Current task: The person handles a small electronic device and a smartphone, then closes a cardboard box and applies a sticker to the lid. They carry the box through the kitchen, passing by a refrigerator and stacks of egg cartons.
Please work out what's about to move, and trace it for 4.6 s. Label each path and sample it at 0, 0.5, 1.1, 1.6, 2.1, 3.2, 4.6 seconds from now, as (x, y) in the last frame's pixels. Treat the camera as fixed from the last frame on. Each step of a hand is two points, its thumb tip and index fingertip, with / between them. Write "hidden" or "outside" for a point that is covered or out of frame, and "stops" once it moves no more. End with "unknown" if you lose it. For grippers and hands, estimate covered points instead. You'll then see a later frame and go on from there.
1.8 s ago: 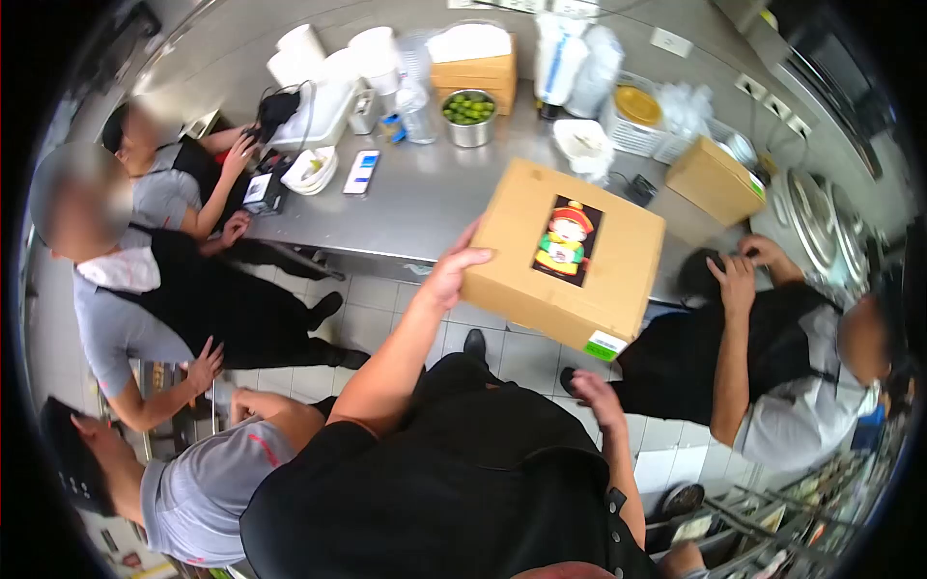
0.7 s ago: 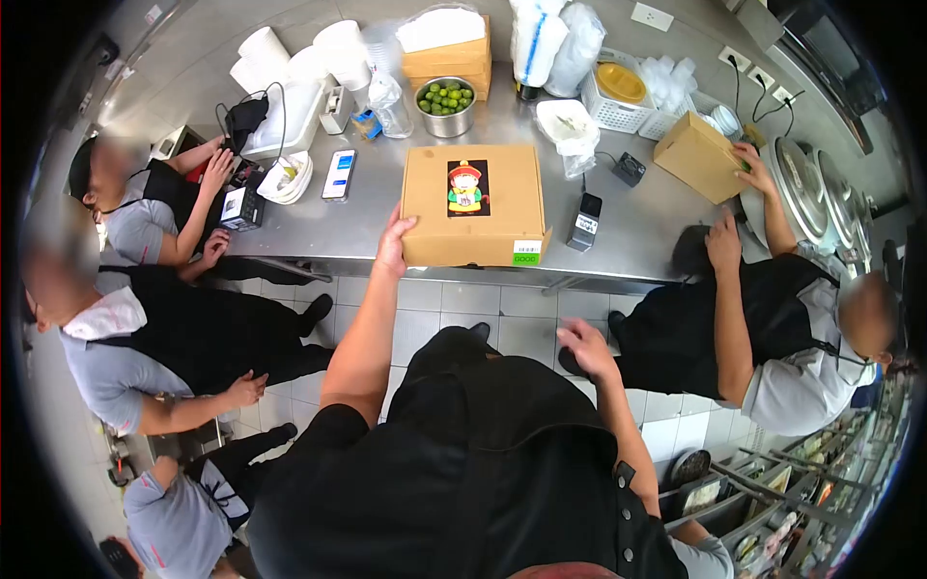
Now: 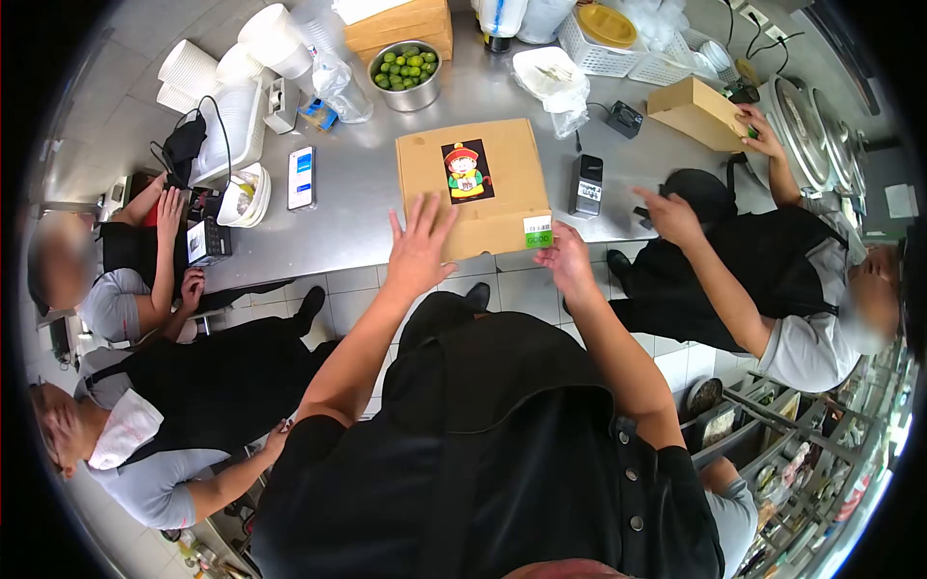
large flat cardboard box with cartoon sticker: (474, 188) (463, 158) (460, 158) (473, 182) (474, 181) (481, 151) (451, 175)
left hand: (450, 258)/(452, 204) (432, 187)/(451, 155) (398, 85)/(397, 78) (441, 252)/(439, 221) (437, 213)/(396, 197) (403, 158)/(406, 153) (410, 153)/(380, 131)
right hand: (554, 219)/(552, 220) (564, 197)/(557, 197) (522, 225)/(530, 200) (558, 228)/(557, 215) (531, 210)/(537, 195) (529, 180)/(531, 171) (524, 183)/(536, 182)

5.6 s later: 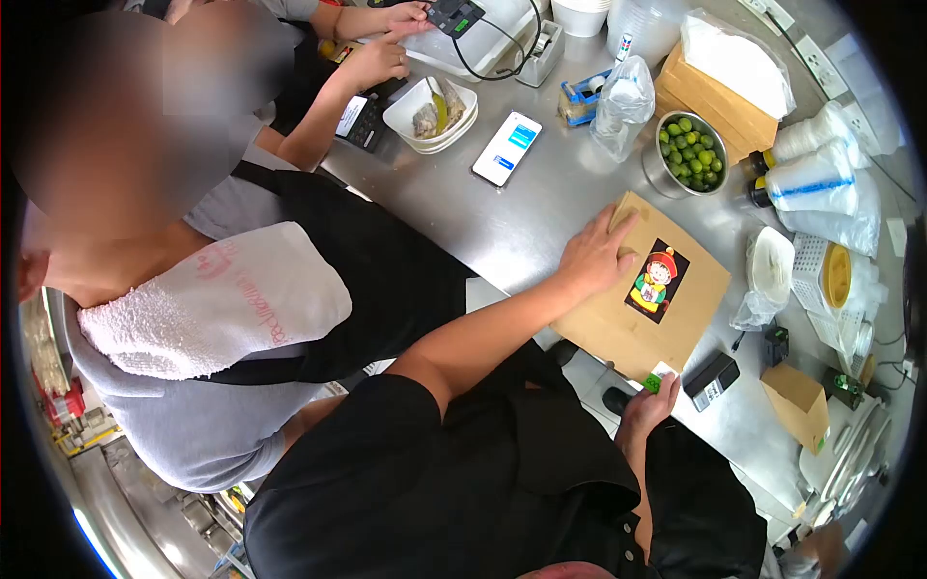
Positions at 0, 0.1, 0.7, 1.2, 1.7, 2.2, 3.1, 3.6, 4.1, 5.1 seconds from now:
small black wired device with green label: (455, 14) (455, 14) (455, 14) (455, 14) (455, 14) (453, 12) (430, 0) (419, 0) outside outside
left hand: (631, 252)/(632, 208) (630, 254)/(631, 208) (566, 126)/(527, 98) (506, 61)/(462, 33) (470, 31)/(464, 40) (438, 13)/(444, 14) outside outside outside outside
right hand: (673, 373)/(670, 362) (678, 370)/(675, 359) (688, 344)/(682, 338) (686, 343)/(680, 338) stops

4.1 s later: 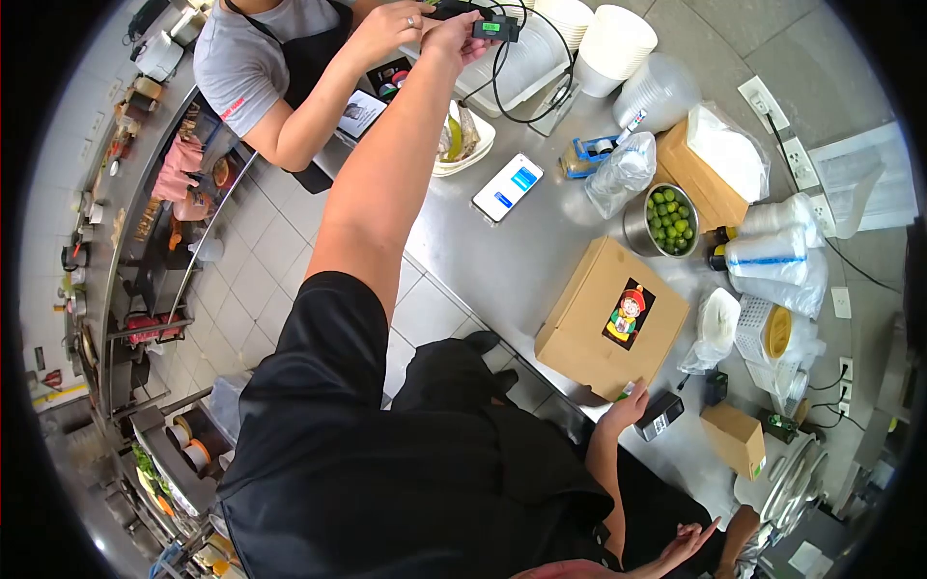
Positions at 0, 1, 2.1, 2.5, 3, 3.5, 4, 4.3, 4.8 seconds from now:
small black wired device with green label: (495, 29) (508, 14) (507, 21) (507, 20) (510, 17) (506, 16) (498, 13) (494, 16) (482, 36)
left hand: (478, 13)/(487, 22) (498, 16)/(488, 15) (481, 18)/(487, 18) (496, 27)/(482, 17) (494, 19)/(483, 6) (498, 17)/(496, 10) (491, 10)/(473, 5) (487, 16)/(469, 9) (444, 69)/(420, 65)

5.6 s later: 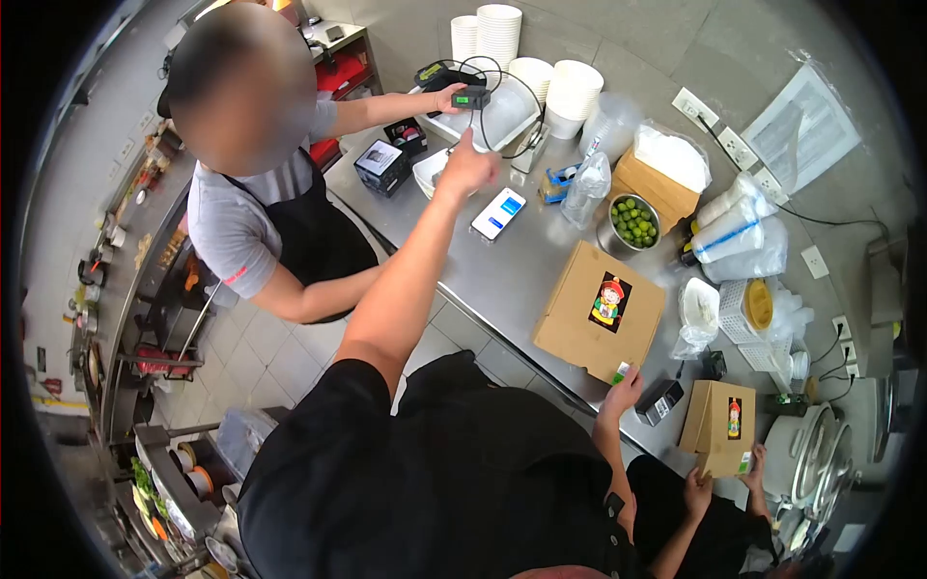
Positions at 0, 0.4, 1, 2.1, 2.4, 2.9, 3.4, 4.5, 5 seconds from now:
large flat cardboard box with cartoon sticker: (600, 311) (601, 315) (602, 313) (605, 322) (607, 335) (609, 333) (605, 331) (618, 326) (612, 333)
left hand: (496, 154)/(466, 128) (540, 177)/(536, 158) (589, 311)/(591, 279) (620, 289)/(619, 254) (620, 297)/(620, 266) (621, 298)/(620, 268) (593, 338)/(608, 288) (582, 323)/(573, 304) (577, 310)/(562, 307)
right hand: (637, 361)/(631, 361) (634, 366)/(628, 366) (633, 365)/(627, 364) (641, 368)/(626, 370) (642, 378)/(631, 382) (645, 364)/(647, 368) (641, 379)/(645, 379) (640, 371)/(645, 368) (644, 381)/(640, 380)

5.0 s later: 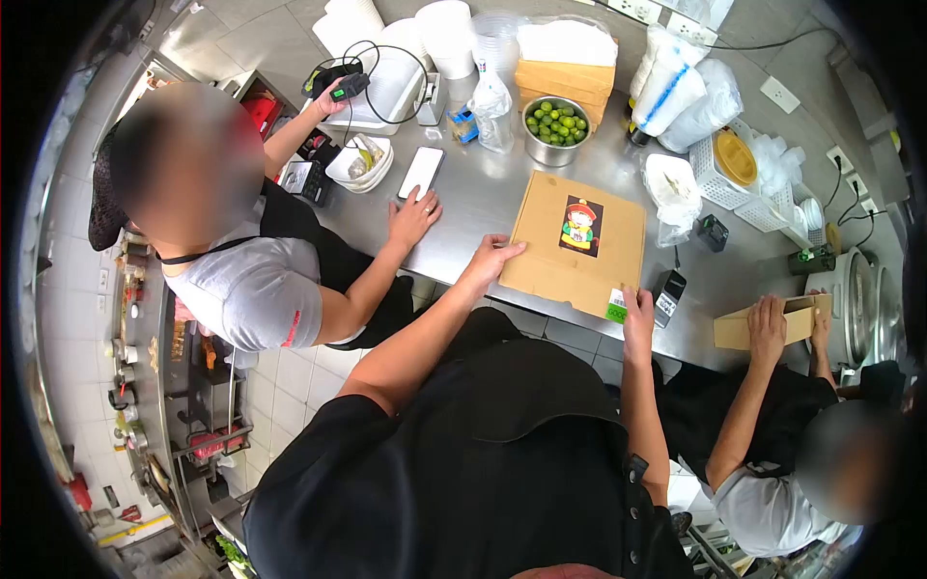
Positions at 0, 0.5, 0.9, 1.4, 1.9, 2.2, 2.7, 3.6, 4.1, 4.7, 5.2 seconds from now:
large flat cardboard box with cartoon sticker: (574, 246) (573, 245) (578, 242) (598, 255) (587, 251) (581, 248) (581, 248) (581, 248) (587, 252) (539, 343) (535, 445)
left hand: (522, 237)/(512, 239) (522, 233)/(528, 241) (524, 226)/(525, 227) (535, 227)/(545, 228) (531, 243)/(529, 245) (522, 251)/(504, 240) (491, 304)/(480, 301) (500, 96)/(488, 88) (573, 192)/(566, 180) (502, 284)/(505, 279) (534, 379)/(540, 371)
right hand: (628, 285)/(626, 285) (615, 313)/(625, 307) (604, 360)/(619, 356) (626, 375)/(635, 368) (624, 412)/(632, 401) (616, 394)/(624, 379) (595, 331)/(603, 315) (604, 352)/(614, 340) (623, 301)/(622, 312) (620, 383)/(614, 381) (588, 508)/(575, 504)

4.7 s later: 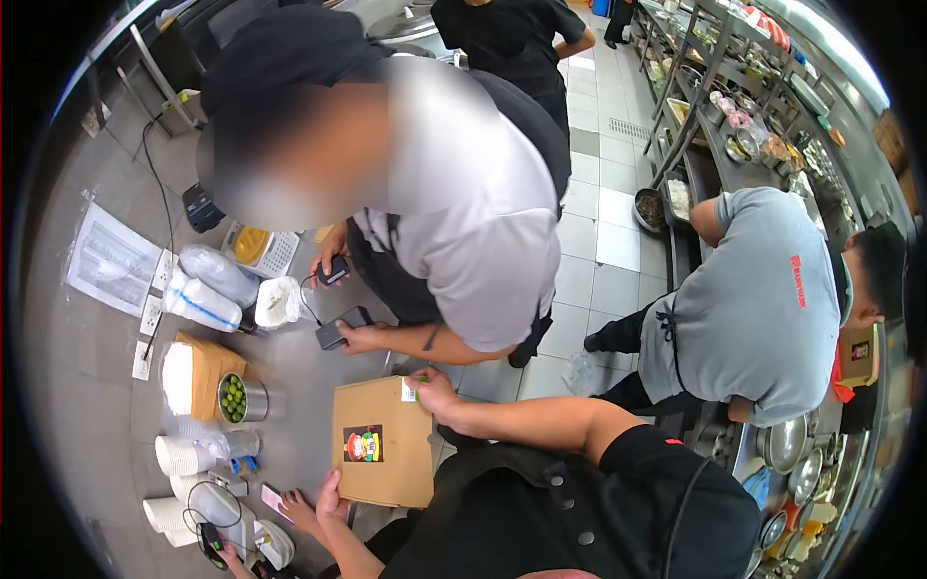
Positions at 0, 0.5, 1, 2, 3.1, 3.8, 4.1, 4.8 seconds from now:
large flat cardboard box with cartoon sticker: (382, 441) (484, 438) (599, 399) (593, 286) (552, 171) (540, 115) (492, 137) (408, 148)
left hand: (336, 468)/(340, 461) (419, 443)/(422, 432) (536, 338)/(542, 341) (280, 493)/(271, 476) (387, 411)/(385, 410) (500, 216)/(487, 223) (476, 141)/(453, 154) (396, 165)/(373, 191)
right hand: (405, 374)/(410, 375) (544, 383)/(554, 388) (648, 393)/(635, 378) (634, 285)/(622, 286) (581, 165)/(571, 168) (576, 98)/(563, 106) (522, 100)/(509, 113) (436, 107)/(425, 117)

